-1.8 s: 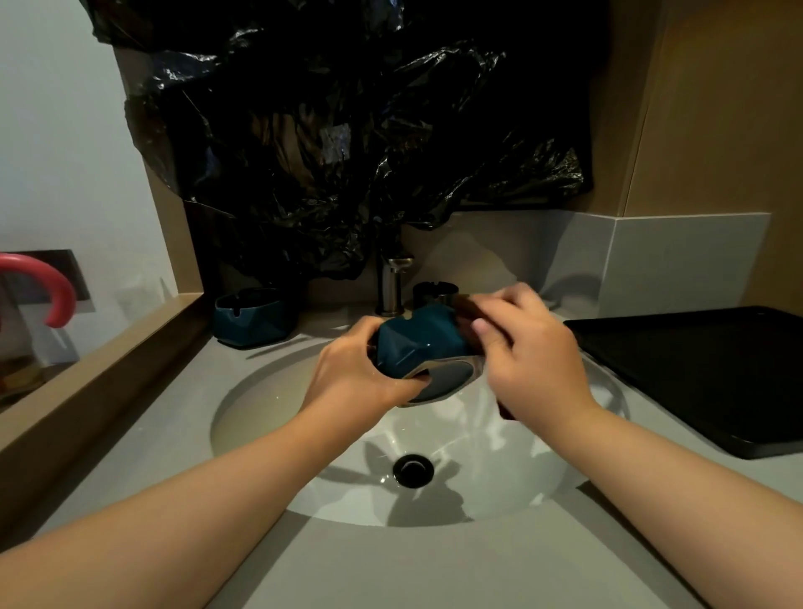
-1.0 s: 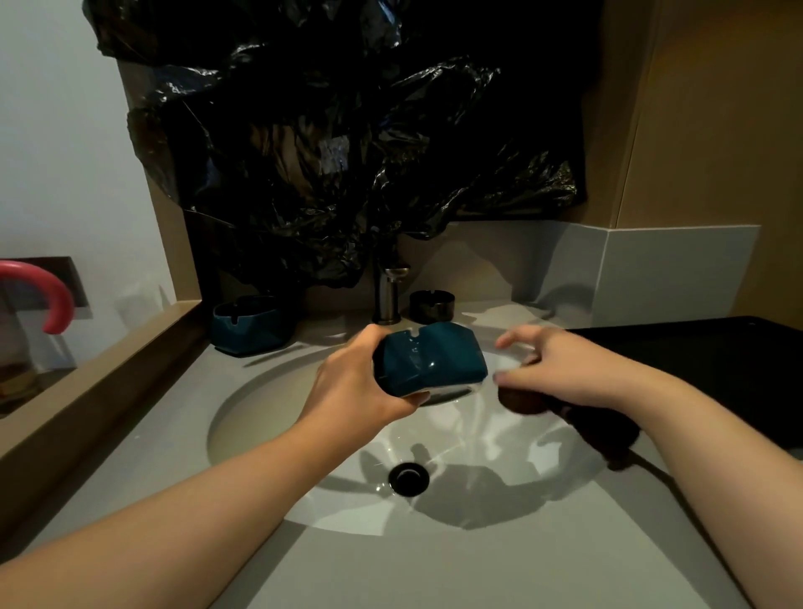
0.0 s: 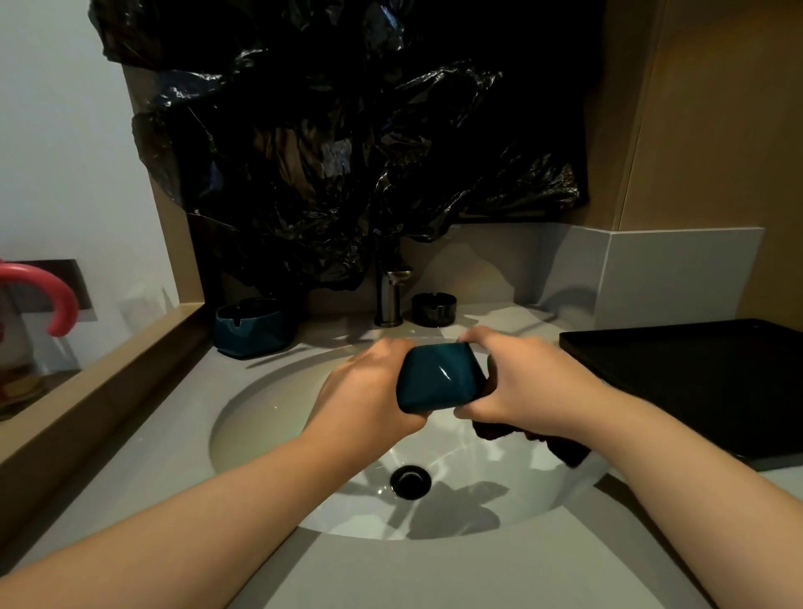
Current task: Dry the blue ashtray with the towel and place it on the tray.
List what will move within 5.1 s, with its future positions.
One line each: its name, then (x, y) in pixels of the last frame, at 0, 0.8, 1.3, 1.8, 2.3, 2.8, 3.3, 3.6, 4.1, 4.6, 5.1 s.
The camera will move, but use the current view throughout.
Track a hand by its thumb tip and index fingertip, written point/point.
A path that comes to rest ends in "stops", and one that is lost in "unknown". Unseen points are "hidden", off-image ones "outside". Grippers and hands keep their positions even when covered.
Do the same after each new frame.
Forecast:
blue ceramic ashtray: (437, 375) (418, 384) (413, 382) (433, 376) (426, 378) (423, 366) (436, 364) (441, 371) (438, 372) (425, 380) (418, 373)
dark brown towel: (533, 433) (446, 377) (446, 379) (503, 420) (471, 348) (477, 360) (562, 414) (569, 435) (548, 446) (489, 393) (474, 424)
right hand: (448, 405)/(452, 349) (421, 369)/(413, 342) (414, 378)/(409, 342) (459, 339)/(446, 320) (459, 340)/(450, 319) (452, 336)/(437, 316) (494, 350)/(488, 353) (462, 395)/(456, 325) (452, 386)/(445, 320) (430, 349)/(433, 320) (433, 344)/(422, 323)

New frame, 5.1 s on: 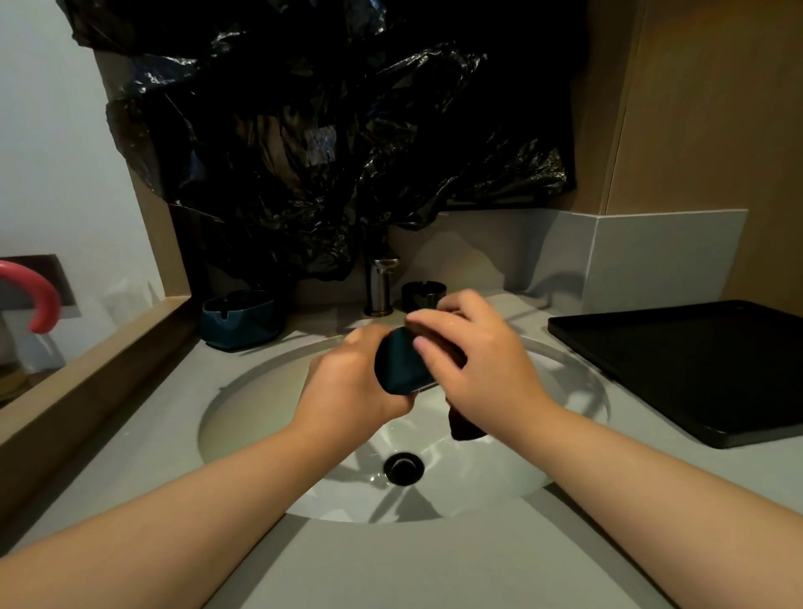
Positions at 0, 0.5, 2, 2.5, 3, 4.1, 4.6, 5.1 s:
blue ceramic ashtray: (406, 360) (421, 354) (427, 347) (430, 356) (430, 358) (403, 362) (410, 356) (420, 344)
dark brown towel: (462, 408) (485, 399) (537, 409) (549, 414) (541, 418) (443, 363) (467, 395) (559, 414)
right hand: (419, 330)/(409, 310) (462, 300)/(446, 294) (466, 341)/(474, 355) (455, 375)/(444, 317) (447, 380)/(435, 315) (412, 337)/(402, 316) (436, 316)/(423, 297) (474, 373)/(469, 350)

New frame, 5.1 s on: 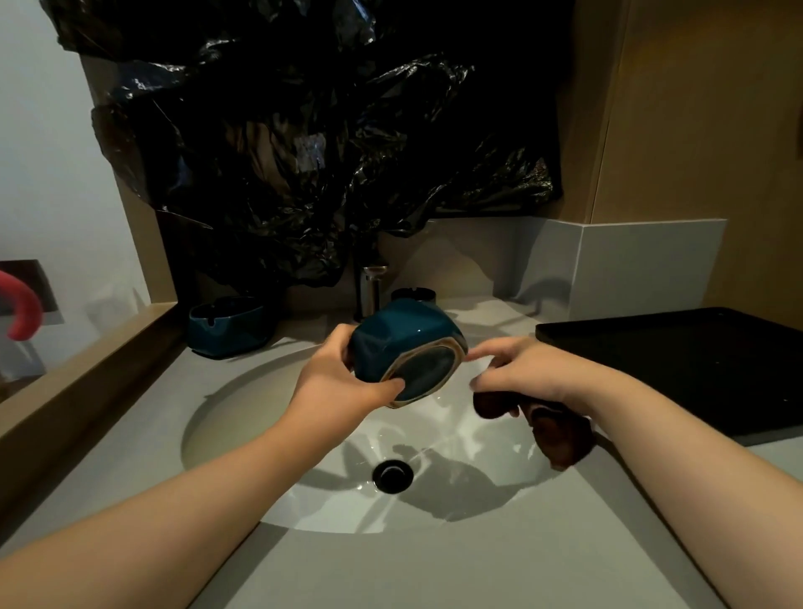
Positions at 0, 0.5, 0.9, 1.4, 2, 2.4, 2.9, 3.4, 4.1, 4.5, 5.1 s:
blue ceramic ashtray: (408, 352) (415, 361) (413, 367) (420, 382) (415, 395) (410, 401) (414, 380) (408, 352) (406, 362) (410, 376) (421, 413)
dark brown towel: (546, 421) (533, 425) (527, 438) (494, 400) (475, 429) (489, 445) (494, 410) (491, 395) (472, 413) (510, 404) (486, 431)
left hand: (405, 383)/(383, 347) (406, 403)/(393, 334) (401, 396)/(391, 334) (402, 411)/(400, 351) (411, 414)/(406, 362) (417, 414)/(403, 372) (410, 405)/(392, 346) (405, 387)/(386, 345) (403, 395)/(389, 344) (404, 387)/(382, 365) (410, 397)/(403, 412)
right hand: (462, 380)/(457, 357) (441, 383)/(430, 319) (437, 387)/(423, 325) (444, 309)/(450, 318) (414, 364)/(388, 353) (421, 382)/(383, 382) (449, 344)/(419, 342) (459, 309)/(431, 297) (443, 336)/(420, 320) (480, 324)/(461, 309) (437, 357)/(405, 348)

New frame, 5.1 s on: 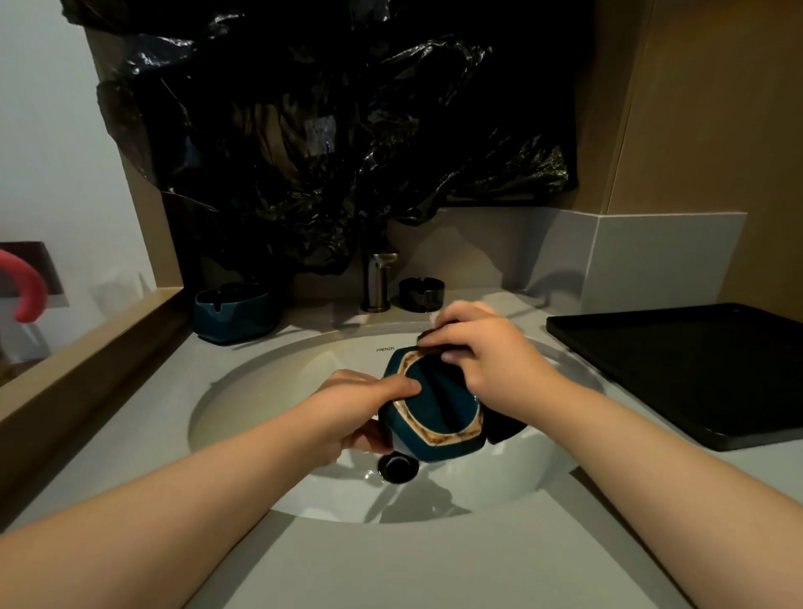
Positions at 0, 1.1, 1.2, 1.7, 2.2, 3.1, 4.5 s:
blue ceramic ashtray: (430, 403) (410, 381) (411, 382) (404, 365) (418, 366) (404, 348) (425, 349)
dark brown towel: (497, 423) (535, 439) (531, 436) (500, 447) (526, 409) (511, 400) (532, 412)
left hand: (420, 387)/(412, 402) (399, 361)/(384, 383) (404, 365)/(389, 386) (396, 348)/(383, 370) (402, 354)/(392, 372) (384, 339)/(382, 355) (417, 367)/(415, 356)
right hand: (448, 347)/(416, 337) (460, 393)/(433, 388) (456, 389)/(428, 380) (425, 379)/(402, 363) (469, 337)/(446, 329) (468, 331)/(439, 323) (445, 351)/(450, 369)

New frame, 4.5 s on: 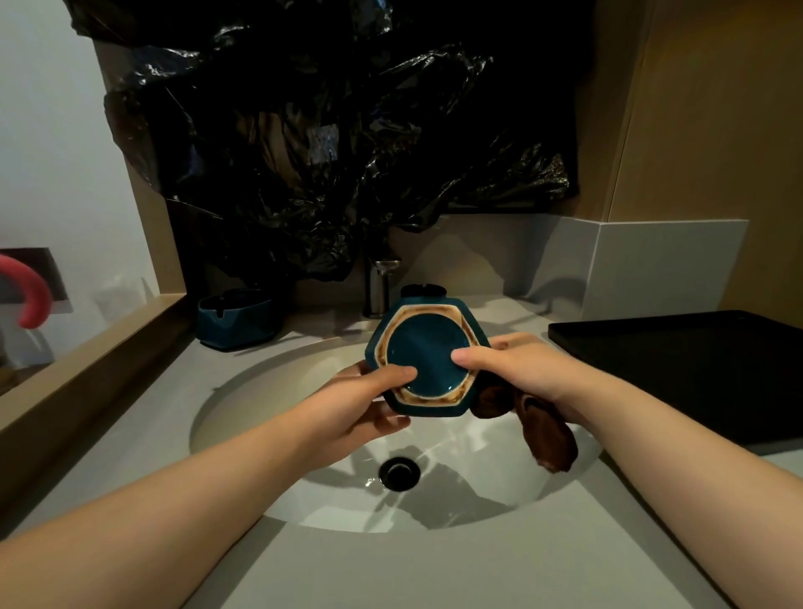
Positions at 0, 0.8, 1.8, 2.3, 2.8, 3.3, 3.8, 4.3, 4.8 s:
blue ceramic ashtray: (427, 357) (428, 415) (401, 355) (390, 342) (428, 361) (438, 363) (437, 356) (430, 382) (412, 360)
dark brown towel: (534, 421) (548, 401) (517, 399) (423, 395) (545, 403) (535, 431) (533, 426) (541, 432) (530, 401)
left hand: (419, 374)/(416, 363) (417, 423)/(410, 390) (390, 357)/(391, 361) (384, 345)/(385, 355) (421, 376)/(401, 335) (408, 386)/(416, 338) (377, 366)/(375, 301) (394, 356)/(417, 371) (387, 349)/(395, 351)
right hand: (447, 358)/(451, 377) (465, 330)/(468, 324) (466, 335)/(447, 321) (425, 398)/(398, 389) (509, 351)/(499, 351) (478, 314)/(450, 390) (468, 326)/(448, 369) (457, 345)/(445, 373) (493, 377)/(471, 344)

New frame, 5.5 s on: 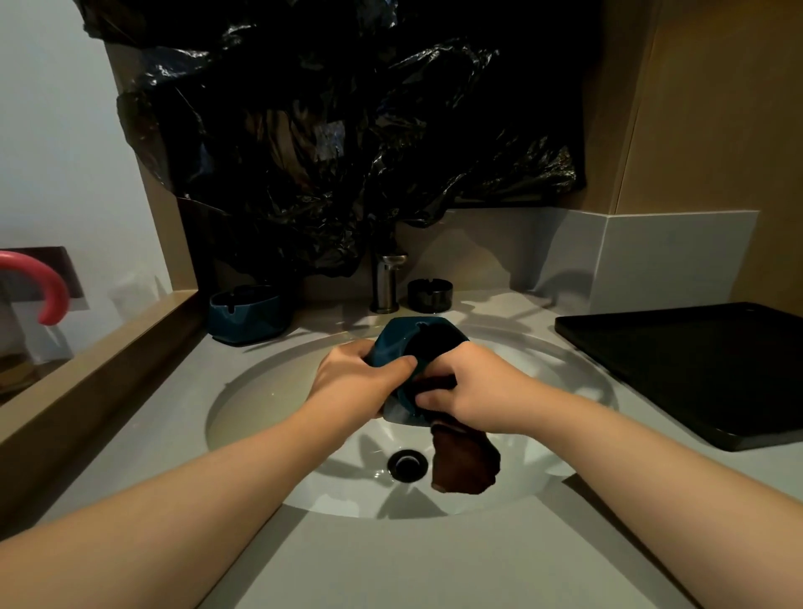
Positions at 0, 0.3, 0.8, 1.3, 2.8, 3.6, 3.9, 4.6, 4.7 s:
blue ceramic ashtray: (414, 362) (415, 363) (418, 383) (413, 374) (411, 382) (407, 353) (421, 344) (429, 419) (433, 425)
dark brown towel: (462, 450) (470, 449) (437, 399) (473, 447) (462, 432) (520, 402) (511, 416) (535, 432) (540, 433)
left hand: (411, 350)/(405, 353) (410, 349)/(403, 358) (414, 359)/(401, 369) (411, 353)/(400, 366) (411, 348)/(399, 373) (386, 338)/(384, 347) (399, 350)/(411, 347) (411, 375)/(421, 393) (413, 385)/(423, 399)
right hand: (418, 389)/(400, 381) (434, 415)/(399, 399) (458, 397)/(435, 402) (434, 405)/(405, 397) (421, 398)/(406, 396) (488, 358)/(485, 375) (449, 359)/(452, 383) (468, 410)/(472, 423) (468, 412)/(473, 425)

